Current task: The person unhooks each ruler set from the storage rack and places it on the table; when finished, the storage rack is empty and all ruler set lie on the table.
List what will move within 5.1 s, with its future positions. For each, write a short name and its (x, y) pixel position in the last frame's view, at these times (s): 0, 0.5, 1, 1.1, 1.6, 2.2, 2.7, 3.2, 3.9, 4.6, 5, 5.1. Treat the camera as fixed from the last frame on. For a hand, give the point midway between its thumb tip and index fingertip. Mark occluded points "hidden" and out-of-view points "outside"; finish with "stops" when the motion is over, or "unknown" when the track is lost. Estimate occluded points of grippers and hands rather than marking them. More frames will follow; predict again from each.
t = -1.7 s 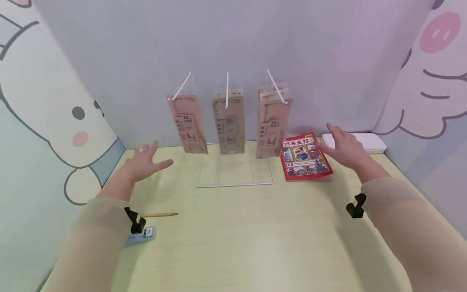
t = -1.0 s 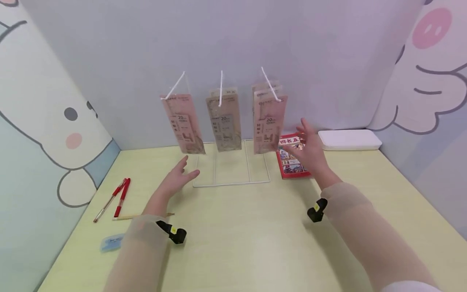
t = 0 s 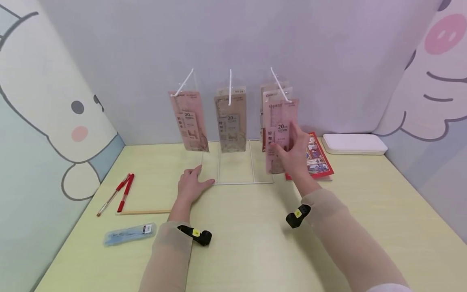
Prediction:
pink ruler set: (281, 136) (288, 144) (308, 143) (321, 147) (360, 169) (380, 184) (391, 191) (392, 184) (402, 196) stops
red and white ruler set: (264, 122) (264, 122) (264, 122) (264, 122) (264, 122) (264, 122) (264, 122) (264, 122) (264, 122) (272, 126) (283, 134) (284, 136)
right hand: (282, 130) (292, 137) (314, 138) (327, 140) (365, 157) (384, 174) (397, 185) (395, 171) (284, 126) (281, 117) (289, 122) (291, 124)

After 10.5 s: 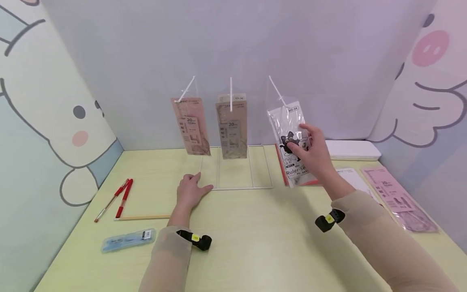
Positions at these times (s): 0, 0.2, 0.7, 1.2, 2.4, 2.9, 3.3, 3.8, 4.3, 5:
white ruler set with black cats: (292, 144) (295, 147) (302, 150) (324, 166) (345, 231) (345, 235) (340, 221) stops
grey-purple ruler set: (232, 130) (232, 130) (232, 130) (232, 130) (232, 130) (232, 130) (232, 130) (232, 130) (232, 130) (242, 141)
right hand: (297, 133) (300, 136) (309, 141) (328, 148) (332, 208) (336, 214) (329, 197) (265, 156) (239, 139) (246, 126)

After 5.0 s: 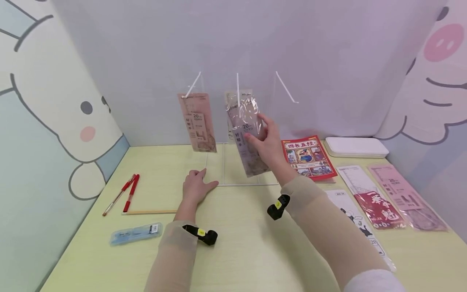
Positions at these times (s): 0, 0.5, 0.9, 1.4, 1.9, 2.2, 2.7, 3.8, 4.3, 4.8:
grey-purple ruler set: (248, 138) (257, 146) (261, 150) (286, 176) (304, 204) (308, 220) (313, 232) (310, 241) stops
white ruler set with black cats: (232, 101) (232, 101) (232, 101) (232, 101) (232, 101) (232, 101) (232, 101) (232, 101) (232, 101) (230, 120)
right hand: (252, 123) (260, 131) (265, 134) (285, 160) (302, 190) (304, 204) (305, 217) (274, 165) (246, 126) (241, 112)

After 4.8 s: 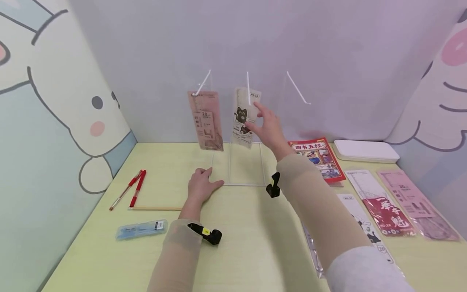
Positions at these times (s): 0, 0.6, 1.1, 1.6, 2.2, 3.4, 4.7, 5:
white ruler set with black cats: (245, 118) (257, 130) (265, 140) (270, 147) (271, 147) (294, 200) (258, 210) (255, 210)
right hand: (250, 111) (260, 109) (263, 121) (268, 129) (270, 131) (274, 187) (240, 202) (231, 164)

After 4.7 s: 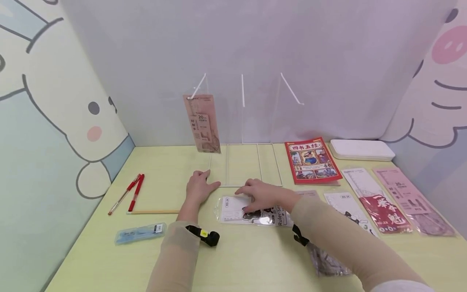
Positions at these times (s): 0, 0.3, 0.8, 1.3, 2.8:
pink ruler set: (203, 124) (203, 124) (203, 124) (213, 126) (231, 140)
right hand: (238, 203) (228, 166) (207, 130) (214, 123) (230, 125)

